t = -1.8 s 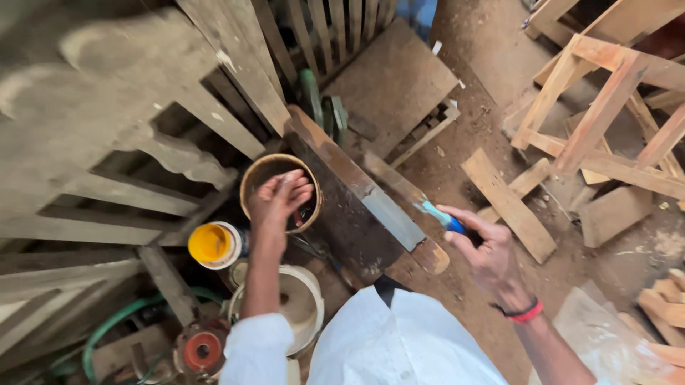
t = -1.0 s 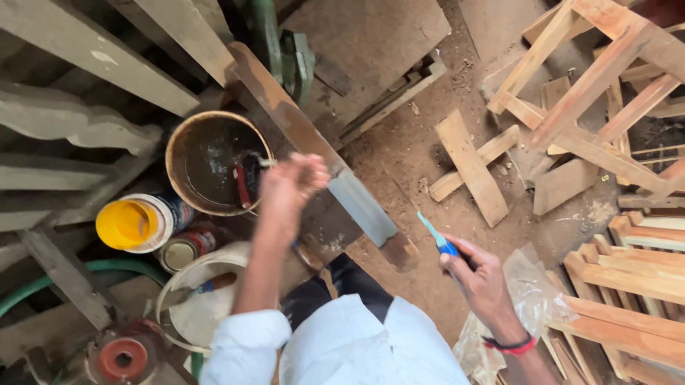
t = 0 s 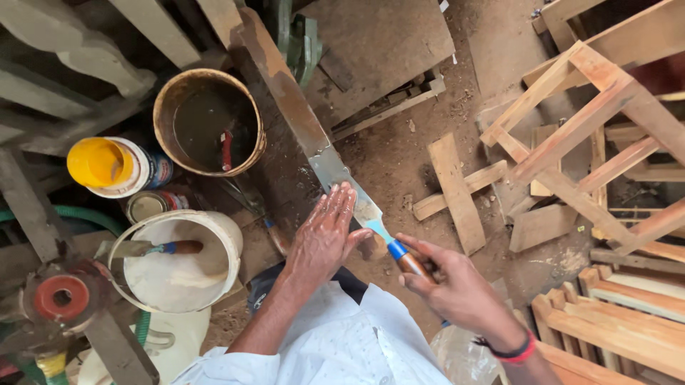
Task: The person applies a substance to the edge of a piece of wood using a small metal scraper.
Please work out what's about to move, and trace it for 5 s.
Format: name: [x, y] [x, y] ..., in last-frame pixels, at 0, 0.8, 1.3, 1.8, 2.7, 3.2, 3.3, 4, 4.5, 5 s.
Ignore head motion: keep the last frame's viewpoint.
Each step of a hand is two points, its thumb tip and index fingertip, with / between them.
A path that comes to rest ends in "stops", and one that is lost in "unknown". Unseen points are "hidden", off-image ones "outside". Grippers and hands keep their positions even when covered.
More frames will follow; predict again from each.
wide chisel with wooden handle and blue collar: [381, 230] [384, 251] [379, 249] [384, 251] [368, 228] [355, 200] [381, 243] [384, 237] [389, 236] [396, 245]
left hand: [371, 233]/[349, 189] [378, 250]/[354, 201] [376, 249]/[349, 203] [379, 250]/[350, 204] [355, 228]/[334, 187] [347, 209]/[322, 166] [370, 243]/[343, 198] [367, 231]/[351, 200] [379, 236]/[348, 194] [383, 239]/[355, 198]
right hand: [398, 278]/[393, 232] [414, 282]/[402, 257] [410, 277]/[394, 246] [412, 276]/[403, 251] [411, 267]/[399, 245] [405, 244]/[391, 226] [426, 277]/[411, 251] [419, 245]/[404, 226] [412, 240]/[399, 217] [416, 250]/[402, 227]

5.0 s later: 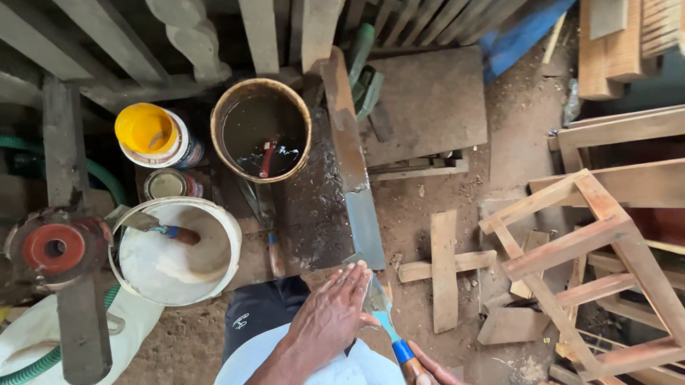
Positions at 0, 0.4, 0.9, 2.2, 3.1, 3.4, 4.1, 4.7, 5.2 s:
wide chisel with wooden handle and blue collar: [387, 326] [378, 284] [375, 275] [384, 325] [373, 268] [394, 351] [382, 284] [368, 268] [387, 278]
left hand: [377, 315]/[363, 264] [350, 276]/[362, 269] [363, 274]/[354, 229] [374, 315]/[364, 268] [359, 262]/[351, 222] [382, 337]/[371, 286] [361, 278]/[356, 236] [356, 263]/[349, 224] [368, 274]/[364, 233]
right hand: [407, 340]/[398, 310] [413, 333]/[396, 304] [409, 316]/[398, 295] [403, 343]/[391, 317] [408, 309]/[395, 290] [409, 363]/[398, 329] [411, 325]/[398, 302] [405, 315]/[400, 296] [417, 320]/[405, 292]

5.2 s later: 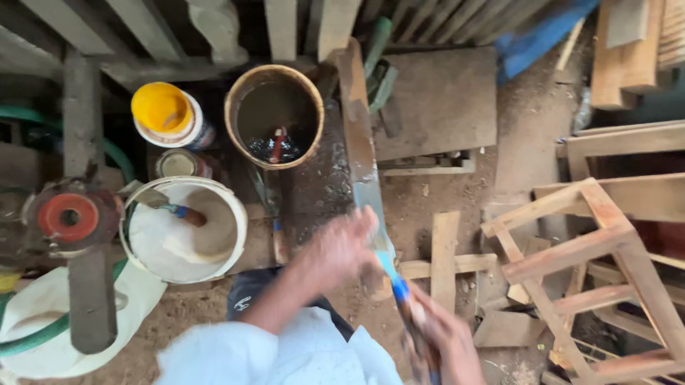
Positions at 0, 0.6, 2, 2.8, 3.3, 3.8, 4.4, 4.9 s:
wide chisel with wooden handle and blue collar: [389, 268] [394, 267] [388, 300] [396, 285] [395, 336] [397, 341] [419, 297] [405, 305]
left hand: [370, 263]/[368, 223] [380, 260]/[375, 218] [358, 296]/[361, 280] [362, 287]/[370, 271] [384, 323]/[384, 274] [384, 325]/[381, 274] [368, 294]/[357, 235] [376, 294]/[371, 242]
right hand: [416, 309]/[406, 283] [425, 317]/[410, 291] [408, 326]/[401, 300] [417, 325]/[404, 296] [411, 351]/[402, 320] [408, 357]/[398, 323] [447, 352]/[433, 317] [435, 356]/[422, 328]

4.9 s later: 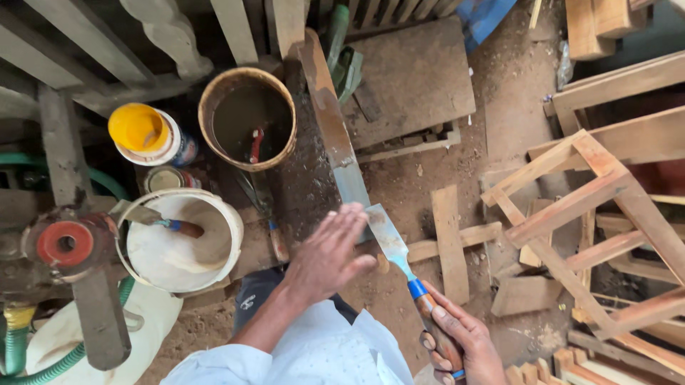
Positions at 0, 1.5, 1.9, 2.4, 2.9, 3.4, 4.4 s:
wide chisel with wooden handle and blue collar: [404, 266] [392, 226] [407, 249] [404, 283] [405, 287] [410, 301] [399, 249]
left hand: [372, 259]/[359, 211] [384, 227]/[375, 183] [392, 248]/[386, 202] [386, 273]/[383, 235] [391, 277]/[386, 225] [399, 298]/[392, 243] [385, 246]/[379, 202]
right hand: [437, 308]/[424, 286] [428, 264]/[413, 249] [434, 279]/[419, 262] [418, 289]/[405, 266] [412, 297]/[400, 275] [422, 312]/[411, 284] [439, 304]/[421, 277]

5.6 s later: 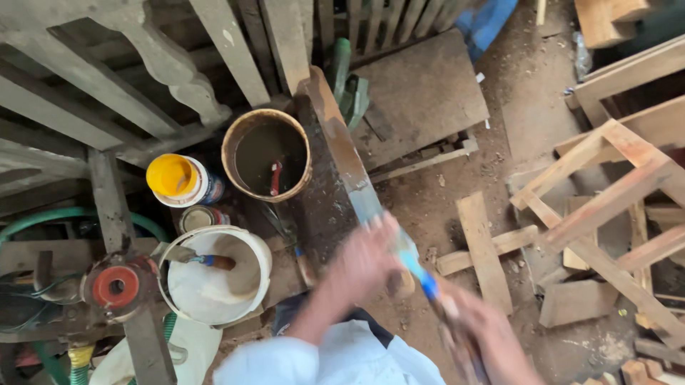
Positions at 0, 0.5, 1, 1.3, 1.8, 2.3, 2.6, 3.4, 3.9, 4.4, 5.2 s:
wide chisel with wooden handle and blue collar: [413, 265] [414, 239] [414, 248] [431, 329] [420, 306] [400, 266] [410, 255] [340, 325] [246, 300] [158, 290] [160, 281]
left hand: [400, 270]/[401, 249] [402, 240]/[394, 199] [403, 249]/[392, 204] [418, 315]/[403, 262] [406, 304]/[390, 254] [378, 269]/[377, 252] [392, 263]/[387, 232] [240, 271]/[253, 252] [93, 249]/[143, 231] outside/[1, 224] outside/[25, 211]
right hand: [448, 293]/[433, 274] [446, 277]/[438, 260] [449, 289]/[440, 270] [442, 343]/[431, 317] [438, 317]/[424, 294] [437, 293]/[421, 274] [443, 288]/[425, 266] [412, 359]/[382, 312] [285, 329]/[307, 314] [218, 304]/[220, 286] [208, 302]/[205, 290]

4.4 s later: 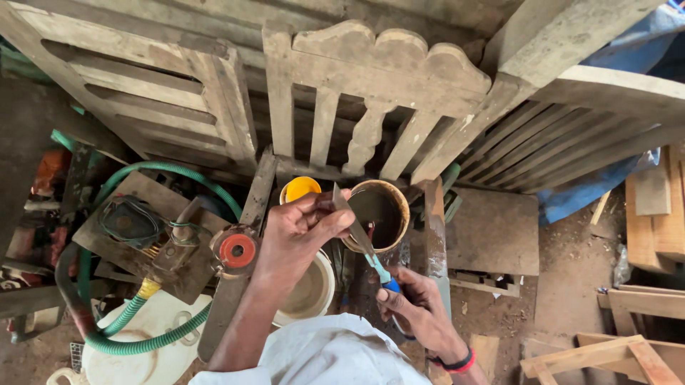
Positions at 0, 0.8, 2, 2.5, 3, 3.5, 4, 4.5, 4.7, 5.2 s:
wide chisel with wooden handle and blue collar: [378, 267] [380, 263] [437, 237] [428, 245] [445, 288] [391, 263] [319, 249] [326, 250] [331, 249] [332, 249]
left hand: [346, 216]/[349, 197] [356, 201]/[352, 195] [398, 183]/[398, 188] [384, 216]/[405, 198] [425, 220]/[427, 221] [352, 193]/[353, 200] [247, 189]/[259, 196] [255, 186]/[264, 197] [259, 185]/[273, 195] [266, 183]/[278, 191]
right hand: [381, 294]/[376, 283] [381, 289]/[370, 281] [445, 254]/[447, 252] [435, 268]/[436, 264] [452, 315]/[439, 314] [393, 282]/[384, 277] [328, 266]/[325, 258] [332, 268]/[330, 262] [337, 266]/[334, 262] [337, 264]/[335, 264]

